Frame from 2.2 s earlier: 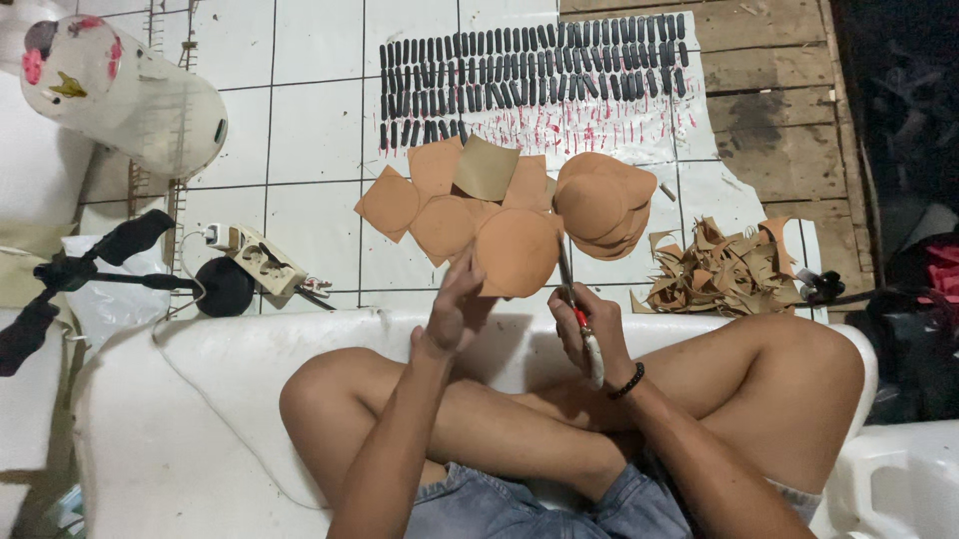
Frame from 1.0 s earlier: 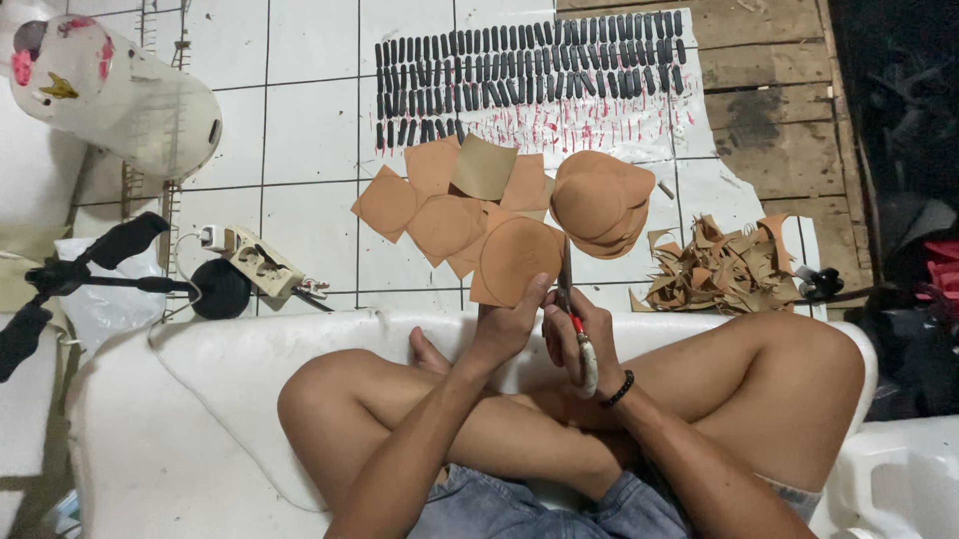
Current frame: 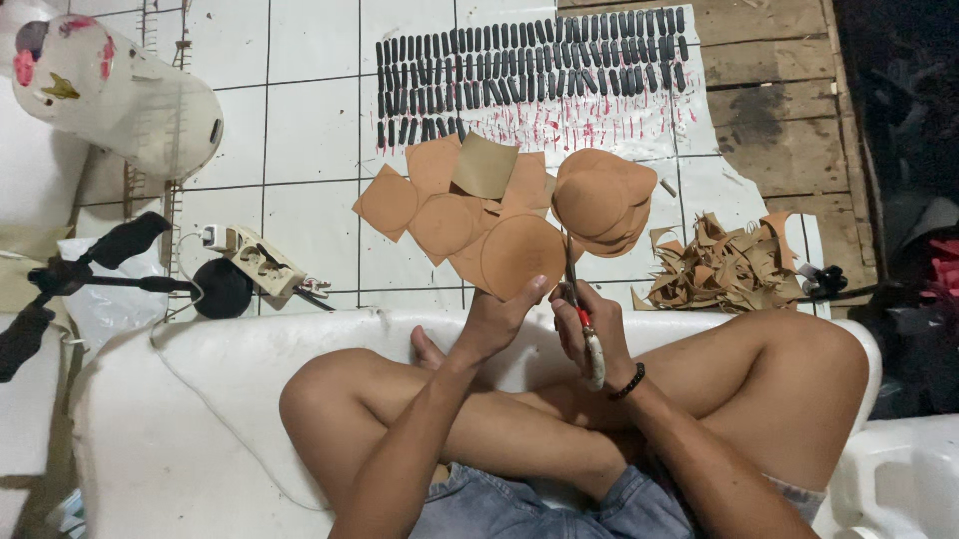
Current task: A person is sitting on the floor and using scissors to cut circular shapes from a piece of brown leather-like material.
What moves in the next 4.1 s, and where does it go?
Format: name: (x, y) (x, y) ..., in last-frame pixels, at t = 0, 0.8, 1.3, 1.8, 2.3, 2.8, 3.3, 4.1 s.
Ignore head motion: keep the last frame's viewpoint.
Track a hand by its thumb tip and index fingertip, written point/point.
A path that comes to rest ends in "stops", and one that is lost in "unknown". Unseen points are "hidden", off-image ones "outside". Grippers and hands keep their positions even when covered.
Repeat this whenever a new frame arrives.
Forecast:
red-handled scissors: (581, 311) (580, 311) (579, 311) (577, 312) (602, 286) (600, 287) (578, 309) (580, 311)
brown leather piece: (520, 258) (519, 258) (515, 254) (511, 253) (539, 283) (530, 261) (529, 256) (523, 252)
left hand: (546, 270)/(542, 276) (539, 277)/(536, 273) (530, 273)/(530, 263) (528, 271)/(524, 266) (545, 297)/(517, 318) (530, 266)/(532, 276) (535, 266)/(527, 268) (537, 264)/(528, 265)
right hand: (558, 298)/(553, 304) (559, 296)/(554, 303) (558, 297)/(555, 306) (558, 296)/(556, 307) (577, 281)/(575, 294) (579, 274)/(573, 280) (556, 291)/(542, 304) (561, 288)/(553, 305)

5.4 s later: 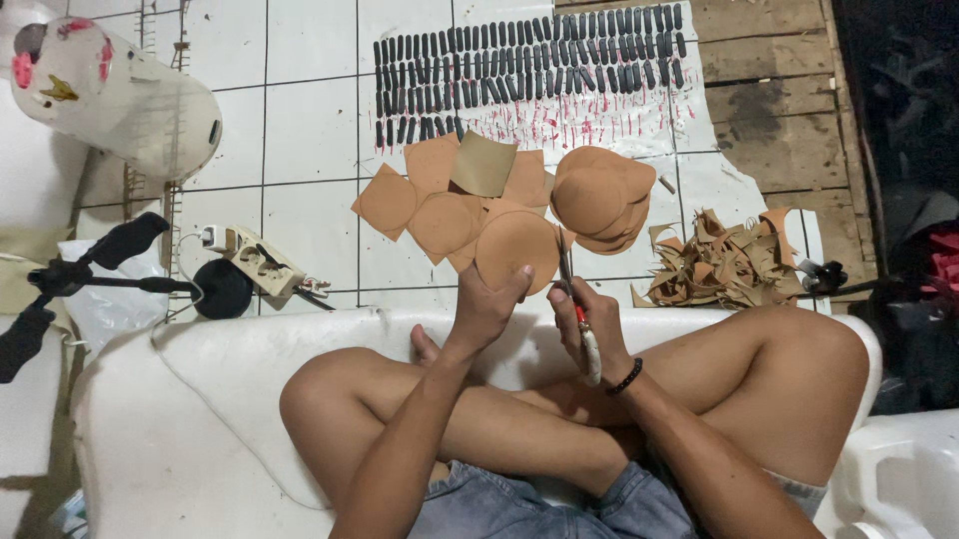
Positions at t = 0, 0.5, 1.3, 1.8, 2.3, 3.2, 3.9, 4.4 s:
left hand: (534, 261)/(524, 271) (520, 259)/(511, 269) (538, 274)/(528, 251) (530, 266)/(514, 243) (514, 257)/(504, 256) (535, 256)/(530, 279) (511, 253)/(502, 266) (528, 264)/(520, 245)

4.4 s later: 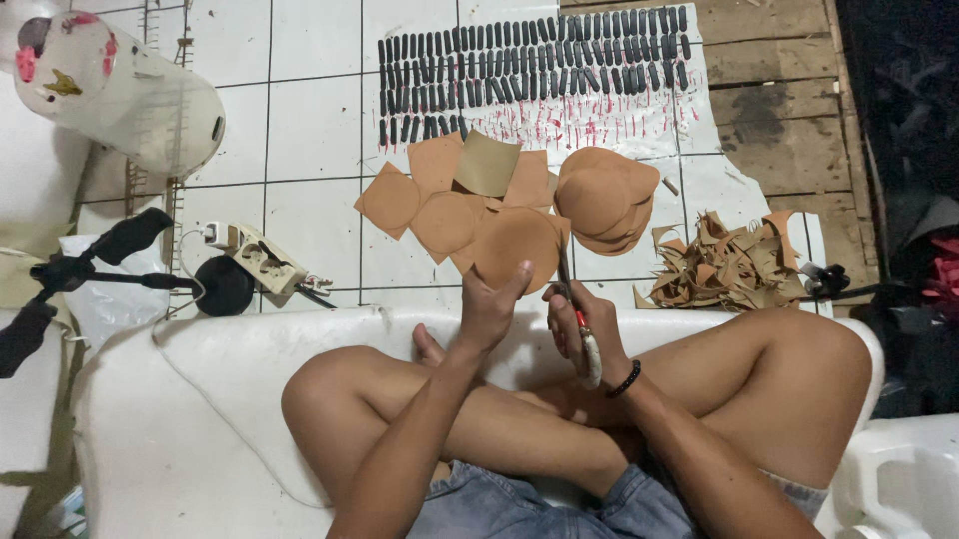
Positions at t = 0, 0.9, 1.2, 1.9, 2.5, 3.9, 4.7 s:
red-handled scissors: (577, 313) (575, 314) (572, 318) (578, 313) (573, 313) (579, 311) (632, 268)
brown leather piece: (517, 250) (509, 246) (505, 245) (515, 253) (505, 245) (504, 248) (595, 214)
left hand: (532, 264)/(524, 245) (521, 252)/(511, 252) (516, 252)/(506, 242) (531, 265)/(520, 247) (514, 257)/(505, 242) (513, 260)/(512, 262) (526, 258)/(517, 219)
right hand: (558, 294)/(543, 306) (558, 295)/(551, 308) (552, 298)/(547, 312) (559, 292)/(548, 305) (554, 295)/(554, 310) (559, 288)/(559, 305) (617, 241)/(616, 263)

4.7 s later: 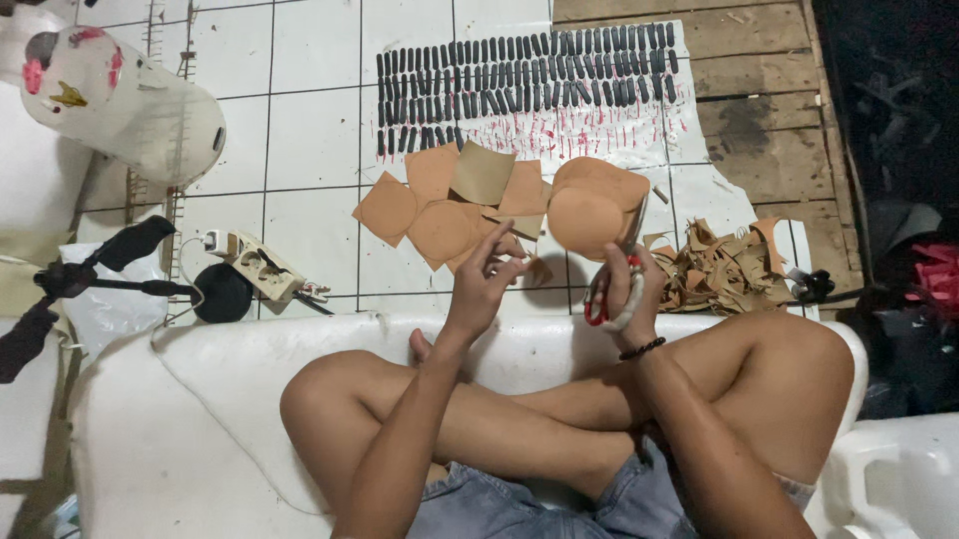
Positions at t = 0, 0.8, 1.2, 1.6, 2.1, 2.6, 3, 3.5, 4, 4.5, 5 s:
red-handled scissors: (622, 271) (631, 275) (641, 279) (623, 287) (601, 280) (572, 284) (587, 278) (573, 292) (568, 302) stops
brown leather piece: (586, 219) (601, 205) stops
brown leather piece: (441, 232) (441, 232) (441, 232) (441, 232) (445, 225) (497, 256) (538, 287) (519, 269) (507, 257) (515, 264) (505, 261)
thin leather offcut: (539, 271) (546, 262) (615, 232) (622, 255) hidden hidden hidden hidden hidden hidden hidden
left hand: (519, 261)/(510, 224) (554, 272)/(550, 269) (619, 237)/(621, 230) (635, 253)/(627, 228) (452, 248)/(427, 217) (501, 261)/(490, 254) (506, 270)/(514, 294) (514, 264)/(507, 260) (503, 251)/(493, 249) (517, 254)/(507, 259) (507, 250)/(496, 256)
right hand: (608, 244)/(606, 266) (623, 252)/(621, 269) (647, 267)/(629, 279) (613, 279)/(617, 274) (586, 267)/(581, 273) (562, 264)/(546, 267) (559, 280)/(560, 277) (546, 287)/(559, 306) (546, 304)/(547, 311) (552, 302)/(554, 311) (550, 296)/(552, 305)

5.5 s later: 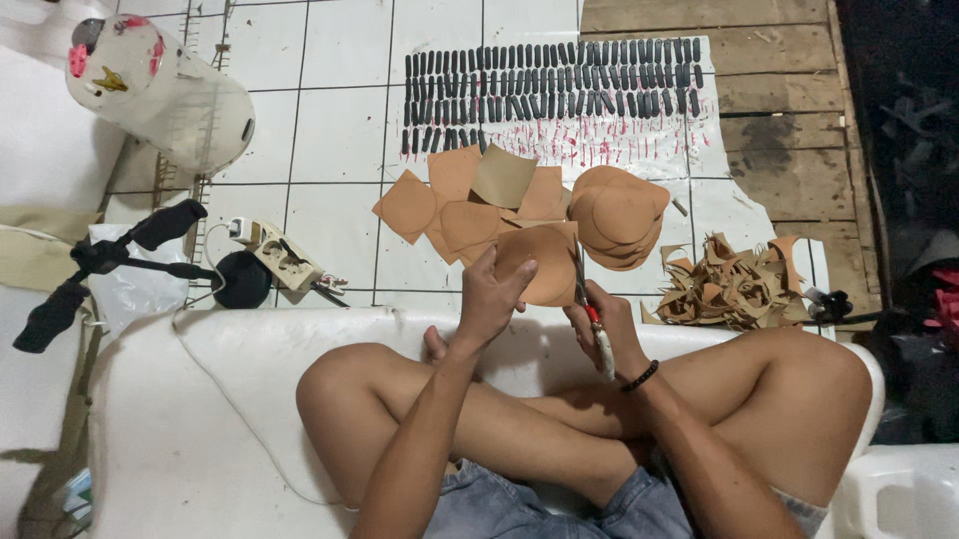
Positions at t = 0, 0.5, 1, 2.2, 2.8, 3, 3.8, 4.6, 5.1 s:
brown leather piece: (536, 265) (528, 262) (520, 250) (525, 255) (531, 260) (531, 260) (535, 264) (525, 262) (523, 249)
left hand: (532, 261)/(523, 262) (525, 258)/(511, 241) (507, 249)/(491, 226) (529, 247)/(527, 262) (535, 263)/(531, 265) (535, 255)/(530, 275) (536, 262)/(512, 297) (527, 253)/(507, 272) (493, 251)/(504, 234)

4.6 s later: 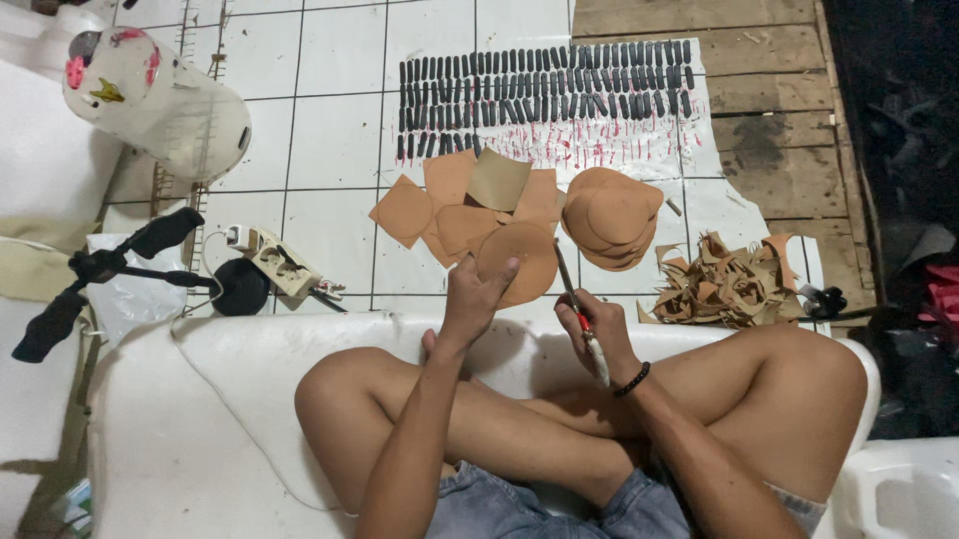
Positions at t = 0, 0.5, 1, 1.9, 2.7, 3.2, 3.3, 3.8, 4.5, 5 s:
brown leather piece: (517, 264) (516, 250) (527, 252) (533, 252) (528, 258) (527, 257) (526, 256) (527, 258) (517, 254) (524, 260)
left hand: (520, 255)/(501, 274) (487, 253)/(498, 237) (527, 264)/(522, 269) (533, 273)/(524, 251) (546, 266)/(540, 280) (537, 263)/(532, 282) (537, 270)/(537, 289) (540, 272)/(537, 292) (525, 266)/(522, 282) (528, 276)/(522, 303)

